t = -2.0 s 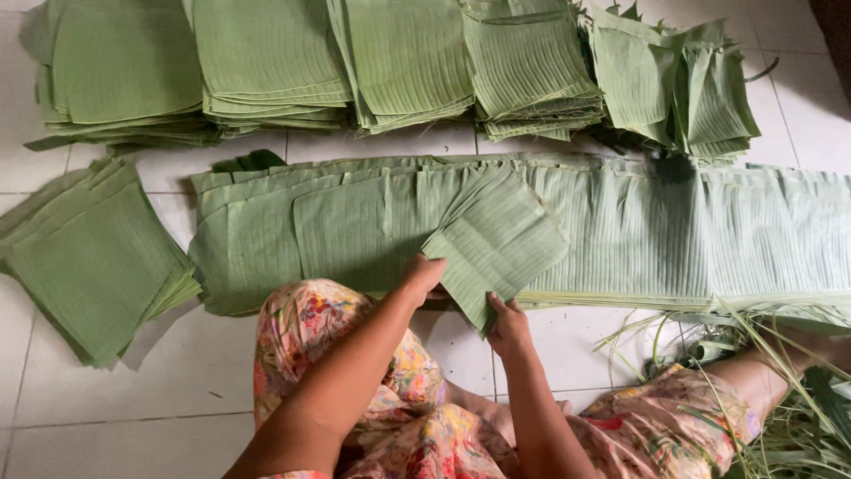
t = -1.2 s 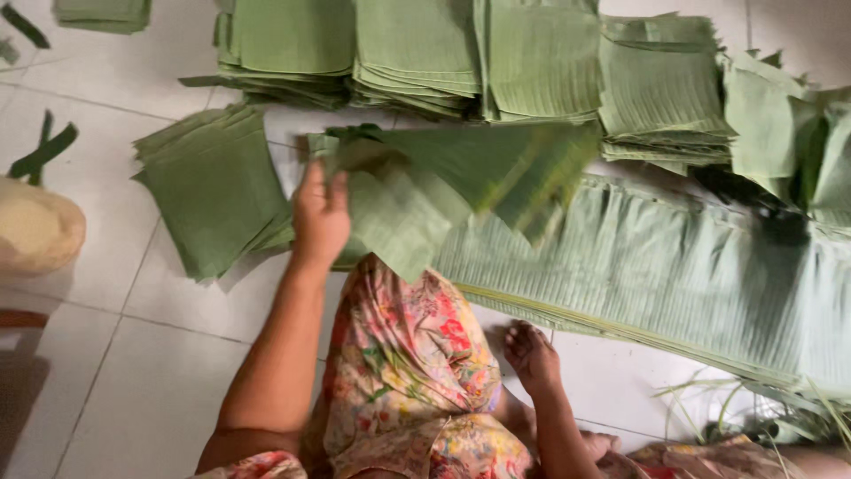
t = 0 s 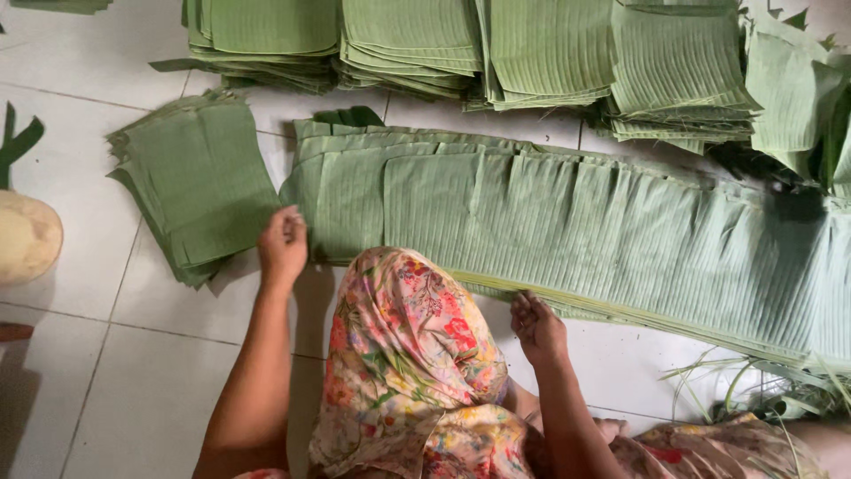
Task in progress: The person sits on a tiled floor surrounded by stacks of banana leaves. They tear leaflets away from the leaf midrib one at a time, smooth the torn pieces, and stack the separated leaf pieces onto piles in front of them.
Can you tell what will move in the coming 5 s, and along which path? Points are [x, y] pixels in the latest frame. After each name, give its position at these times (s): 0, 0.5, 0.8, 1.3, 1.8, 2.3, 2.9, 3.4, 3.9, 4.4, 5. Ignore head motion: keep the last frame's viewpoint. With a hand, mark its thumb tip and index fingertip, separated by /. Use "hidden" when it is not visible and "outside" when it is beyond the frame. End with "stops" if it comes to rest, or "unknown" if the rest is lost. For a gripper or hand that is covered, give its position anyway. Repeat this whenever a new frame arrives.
long banana leaf: [612, 242] [622, 238] [651, 242] [713, 259] [708, 265] [709, 268] [804, 292] [690, 255] [684, 259] [686, 259] [776, 302]
left hand: [300, 219]/[294, 205] [400, 222]/[390, 225] [436, 230]/[433, 229] [512, 287]/[512, 289] [551, 296]/[561, 286] [548, 297]/[565, 274] [557, 276]/[572, 248] [547, 266]/[563, 239] [537, 274]/[554, 246] [545, 302]/[561, 292] [556, 274]/[569, 238]
right hand: [534, 292]/[525, 291] [574, 292]/[567, 288] [641, 290]/[635, 296] [589, 304]/[576, 303] [578, 320]/[570, 326] [581, 329]/[574, 332] [614, 390]/[606, 388] [463, 330]/[461, 350] [580, 439]/[594, 446] [579, 323]/[574, 333] [617, 401]/[610, 393]

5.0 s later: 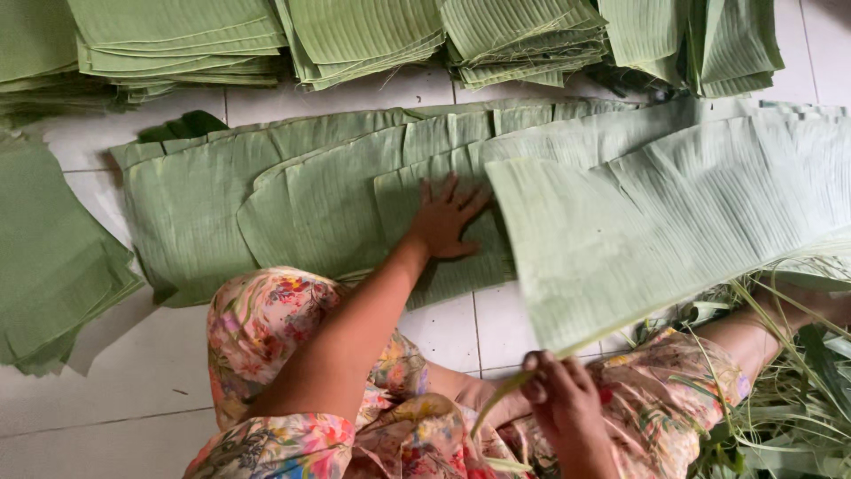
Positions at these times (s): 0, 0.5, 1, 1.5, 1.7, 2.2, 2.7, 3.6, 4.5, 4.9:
long banana leaf: [672, 220] [596, 192] [598, 182] [596, 187] [673, 187] [610, 185] [585, 188] [631, 180] [559, 195] [557, 195]
left hand: [476, 237]/[482, 196] [463, 231]/[472, 200] [458, 238]/[469, 206] [476, 265]/[489, 253] [482, 267]/[498, 242] [438, 163]/[425, 133] [460, 234]/[469, 203] [484, 275]/[499, 260] [468, 239]/[479, 210] [468, 245]/[483, 218]
right hand: [549, 353]/[542, 346] [414, 321]/[413, 333] [562, 388]/[575, 376] [524, 279]/[523, 286] [587, 299]/[589, 299] [446, 328]/[441, 332] [505, 391]/[504, 391] [554, 283]/[553, 292] [434, 342]/[431, 349] [561, 371]/[566, 361]

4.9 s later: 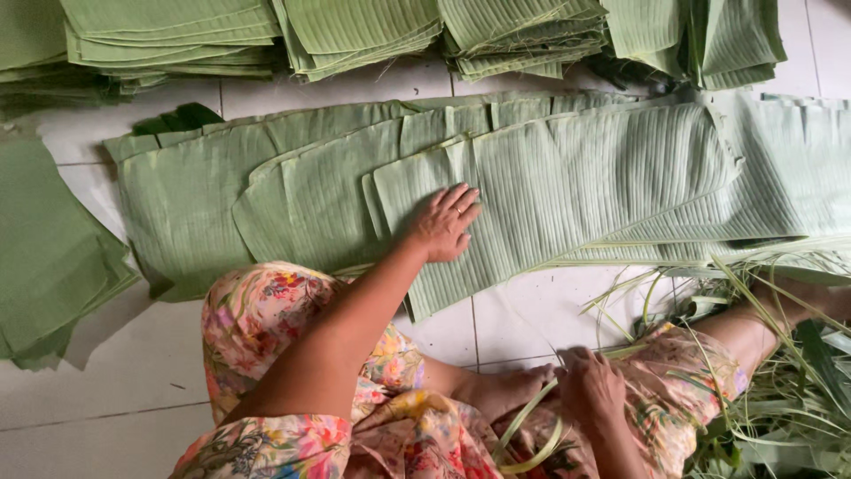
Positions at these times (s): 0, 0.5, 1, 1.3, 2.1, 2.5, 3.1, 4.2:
long banana leaf: [556, 189] [554, 188] [574, 253] [520, 228] [501, 209] [500, 207] [507, 273] [450, 237]
left hand: [466, 239]/[481, 212] [480, 269]/[493, 255] [477, 229]/[484, 179] [475, 218]/[482, 184] [475, 251]/[491, 232] [480, 266]/[490, 252] [476, 209]/[478, 172] [474, 247]/[487, 232]
right hand: [559, 365]/[564, 355] [516, 269]/[516, 279] [541, 379]/[537, 381] [457, 341]/[456, 348] [552, 313]/[550, 301] [514, 267]/[511, 274] [498, 366]/[496, 375] [514, 242]/[517, 239]

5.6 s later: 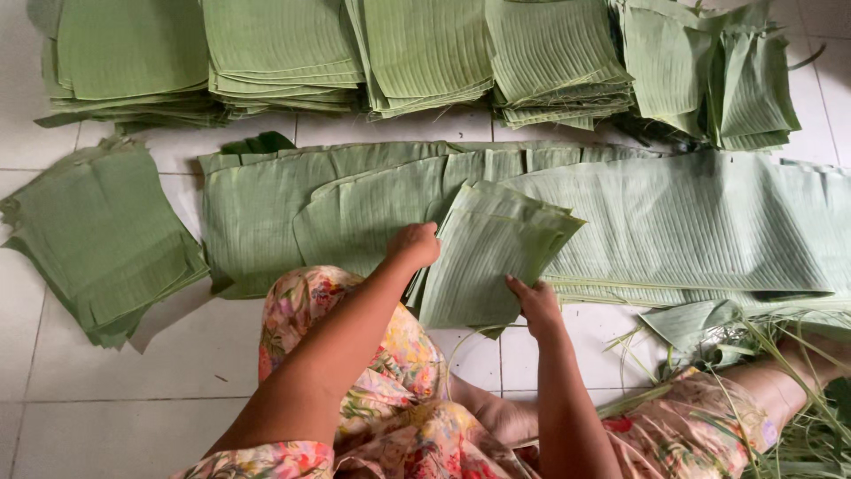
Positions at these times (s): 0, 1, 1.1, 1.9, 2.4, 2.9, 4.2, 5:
long banana leaf: [495, 255] [508, 256] [530, 237] [511, 245] [194, 144] [132, 236] [130, 248] [130, 248]
thin leaf midrib strip: [636, 398] [636, 398] [636, 398] [636, 398] [503, 310] [506, 306] [586, 224] [606, 381]
triangular banana leaf scrap: [685, 323] [685, 323] [685, 323] [685, 323] [685, 323] [685, 323] [685, 323] [528, 253]
left hand: [434, 245]/[427, 240] [460, 250]/[445, 221] [464, 242]/[452, 203] [452, 246]/[457, 231] [154, 222]/[147, 207] [126, 298]/[104, 289] [468, 248]/[472, 241] [478, 266]/[485, 264]
right hand: [514, 277]/[513, 279] [517, 289]/[516, 281] [523, 285]/[524, 275] [505, 294]/[500, 294] [516, 314]/[521, 305] [538, 318]/[539, 317] [601, 272]/[628, 258] [559, 283]/[582, 268]

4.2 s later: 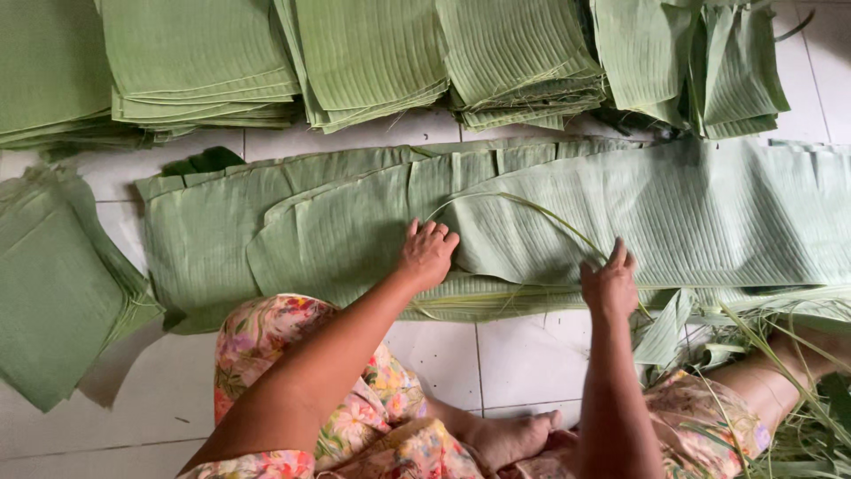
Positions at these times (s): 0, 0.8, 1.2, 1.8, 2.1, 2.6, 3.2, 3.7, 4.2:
long banana leaf with rounded tip: [652, 216] [652, 216] [652, 216] [652, 216] [644, 216] [586, 227] [654, 248] [599, 231] [607, 234]
thin leaf midrib strip: [565, 226] [589, 400] [632, 411] stops
triangular banana leaf scrap: [662, 330] [507, 258] [549, 311] [565, 261] stops
left hand: [447, 252]/[450, 244] [458, 269]/[465, 267] [483, 350]/[512, 347] [454, 241]/[438, 209] [446, 238]/[426, 209] [450, 252]/[458, 234] [449, 249]/[451, 220] [459, 258]/[470, 241] [476, 278]/[490, 258]
right hand: [587, 268]/[613, 252] [542, 284]/[566, 267] [548, 339]/[549, 340] [639, 373]/[632, 365] [517, 310]/[500, 311] [508, 279]/[505, 290] [541, 337]/[532, 341] [451, 310]/[445, 313] [554, 309]/[549, 311]

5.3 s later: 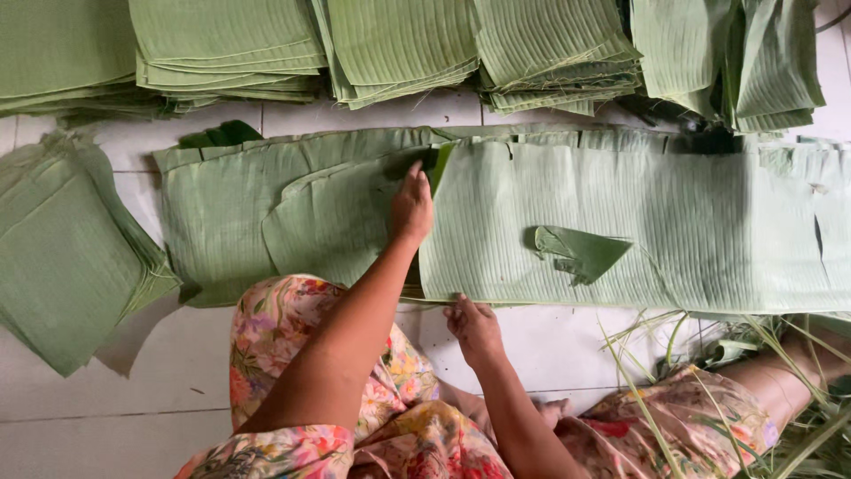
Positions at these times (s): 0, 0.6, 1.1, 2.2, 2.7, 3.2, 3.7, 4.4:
long banana leaf with rounded tip: [632, 226] [613, 232] [619, 228] [645, 248] [618, 237] [666, 271] [645, 279] [580, 232]
left hand: [424, 175]/[418, 158] [478, 238]/[473, 195] [489, 268]/[505, 253] [451, 185]/[447, 166] [492, 272]/[503, 256] [492, 273]/[500, 239] [481, 234]/[482, 205] [489, 270]/[501, 253]
right hand: [464, 296]/[459, 302] [507, 296]/[504, 298] [551, 298]/[547, 293] [493, 326]/[488, 331] [533, 299]/[527, 305] [555, 339]/[547, 340] [573, 359]/[567, 363] [535, 293]/[531, 299]

